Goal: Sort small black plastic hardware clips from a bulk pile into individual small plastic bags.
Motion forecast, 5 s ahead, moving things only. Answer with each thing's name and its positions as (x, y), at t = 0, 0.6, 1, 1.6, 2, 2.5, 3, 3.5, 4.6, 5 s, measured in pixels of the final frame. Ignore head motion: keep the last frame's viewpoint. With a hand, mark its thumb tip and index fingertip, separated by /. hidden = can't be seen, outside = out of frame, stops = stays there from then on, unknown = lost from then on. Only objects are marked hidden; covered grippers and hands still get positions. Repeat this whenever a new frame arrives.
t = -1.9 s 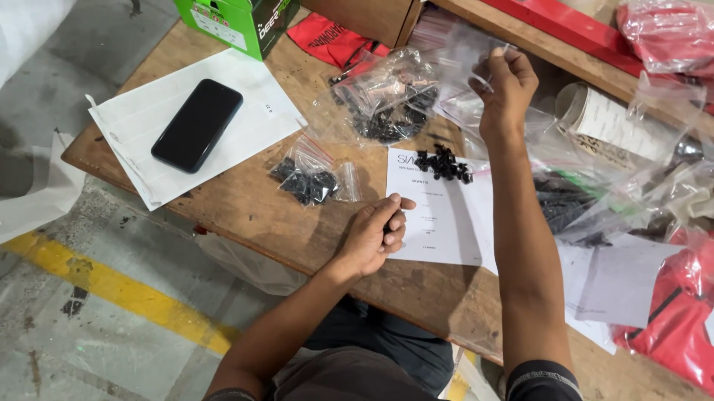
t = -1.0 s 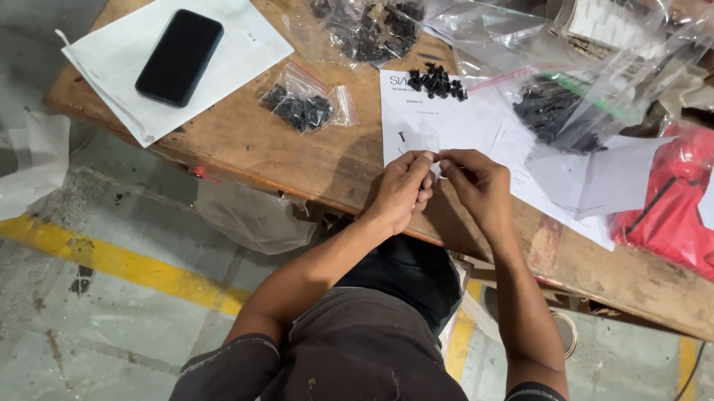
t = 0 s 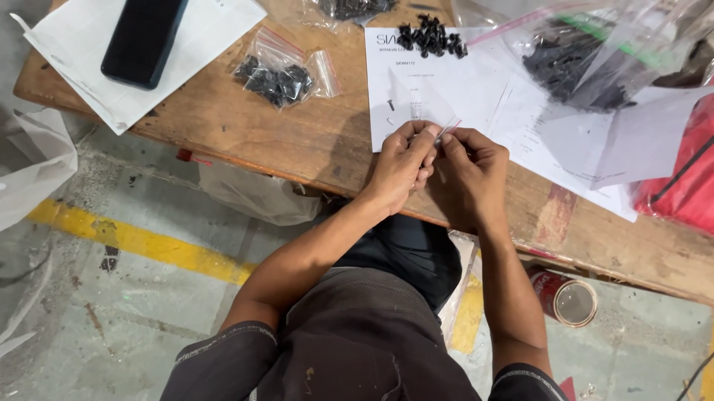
small clear zip bag: (427, 109) (424, 108) (426, 112) (422, 114) (425, 109) (436, 115) (433, 119) (434, 117) (439, 128) (451, 116)
left hand: (433, 129)/(440, 135) (431, 135)/(441, 132) (442, 139)/(447, 133) (438, 142)/(444, 141) (439, 142)/(448, 138) (445, 144)/(450, 143) (442, 143)/(448, 144) (442, 144)/(448, 144) (442, 141)/(444, 149) (442, 137)/(445, 144)
right hand: (447, 138)/(439, 135) (456, 136)/(459, 131) (450, 141)/(452, 138) (448, 145)/(447, 139) (449, 144)/(451, 138) (446, 150)/(449, 140) (454, 145)/(457, 143) (450, 151)/(454, 134) (454, 143)/(454, 134) (462, 116)/(463, 105)

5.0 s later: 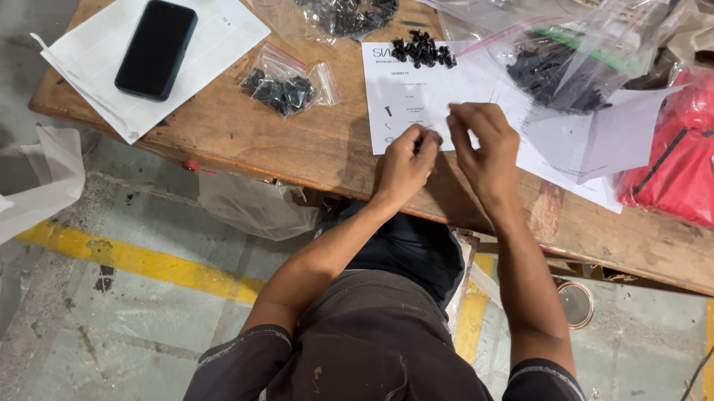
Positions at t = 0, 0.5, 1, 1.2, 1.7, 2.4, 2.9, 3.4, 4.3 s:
small clear zip bag: (444, 120) (464, 105) (494, 114) (497, 112) (490, 109) (415, 101) (414, 135) (417, 137) (427, 144)
handful of black plastic clips: (418, 144) (441, 145) (464, 146) (464, 149) (450, 156) (450, 156) (452, 156) (461, 147) (463, 141)
left hand: (436, 142)/(439, 148) (455, 115)/(464, 126) (479, 119)/(486, 127) (482, 118)/(492, 124) (483, 114)/(484, 110) (416, 111)/(410, 101) (419, 152)/(415, 119) (435, 161)/(420, 150) (443, 150)/(436, 133)
right hand: (454, 120)/(455, 110) (473, 132)/(459, 125) (469, 130)/(457, 121) (467, 131)/(458, 121) (460, 138)/(450, 126) (468, 137)/(455, 120) (470, 136)/(459, 118) (480, 131)/(468, 112) (484, 125)/(471, 110)

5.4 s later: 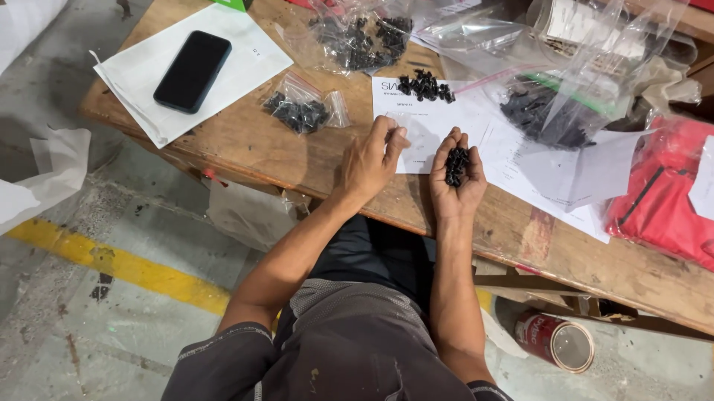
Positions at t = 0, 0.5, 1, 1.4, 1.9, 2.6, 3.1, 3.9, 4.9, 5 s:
small clear zip bag: (398, 139) (406, 145) (401, 154) (405, 156) (410, 150) (421, 154) (418, 150) (423, 138) (429, 147) (429, 148)
handful of black plastic clips: (456, 166) (457, 165) (456, 163) (456, 163) (457, 163) (455, 164) (458, 165) (454, 167) (468, 124) (463, 124)
left hand: (402, 132)/(397, 131) (414, 150)/(416, 137) (421, 158)/(404, 156) (415, 158)/(410, 153) (423, 159)/(413, 156) (422, 166)/(430, 119) (427, 162)/(414, 104) (434, 154)/(420, 105) (432, 161)/(426, 113) (439, 162)/(429, 114)
right hand: (474, 150)/(466, 136) (475, 149)/(467, 134) (476, 147)/(466, 133) (475, 147)/(465, 132) (476, 147)/(467, 133) (475, 147)/(466, 132) (478, 148)/(468, 133) (472, 150)/(458, 133) (481, 101)/(471, 101) (478, 100)/(467, 101)

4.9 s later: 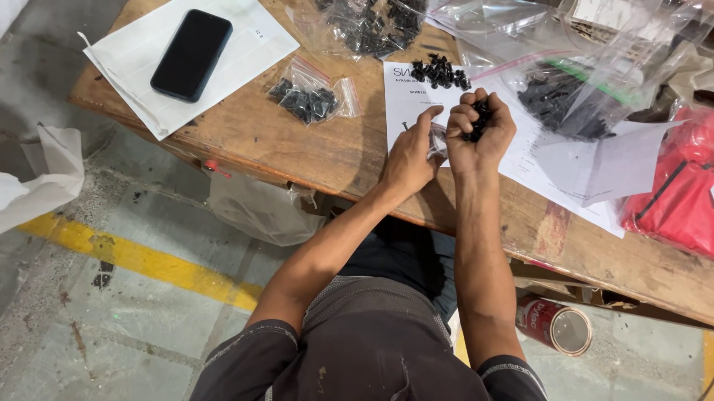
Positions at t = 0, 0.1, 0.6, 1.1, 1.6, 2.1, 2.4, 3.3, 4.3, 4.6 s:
handful of black plastic clips: (480, 119) (474, 119) (478, 118) (479, 120) (479, 120) (473, 122) (475, 120) (468, 125) (456, 127) (438, 141)
left hand: (439, 156)/(436, 106) (447, 158)/(440, 107) (447, 157)/(438, 122) (449, 157)/(442, 124) (452, 157)/(448, 122) (450, 155)/(446, 125) stops
right hand: (494, 95)/(483, 95) (490, 94)/(479, 94) (500, 93)/(487, 95) (503, 95)/(490, 97) (502, 95)/(491, 96) (499, 93)/(484, 98) (496, 91)/(481, 97) (494, 88)/(483, 104) (488, 89)/(470, 97) (487, 89)/(468, 97)

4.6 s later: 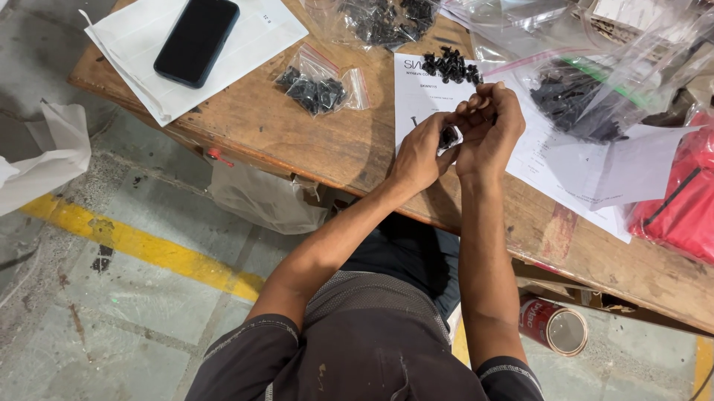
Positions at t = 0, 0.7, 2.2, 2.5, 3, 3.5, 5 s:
small clear zip bag: (448, 138) (446, 136) (448, 140) (456, 134) (452, 140) (474, 134) (463, 141)
handful of black plastic clips: (447, 137) (445, 136) (444, 143) (451, 145) (446, 147) (465, 143) (460, 149)
left hand: (456, 149)/(452, 120) (466, 148)/(452, 122) (443, 119)/(428, 96) (443, 122)/(427, 107) (450, 123)/(437, 110) (444, 151)/(439, 124) (468, 128)/(465, 120)
right hand: (503, 86)/(482, 94) (504, 103)/(492, 102) (460, 146)/(463, 142) (468, 139)/(468, 137) (465, 137)/(466, 139) (497, 127)/(496, 135) (477, 133)/(475, 128)

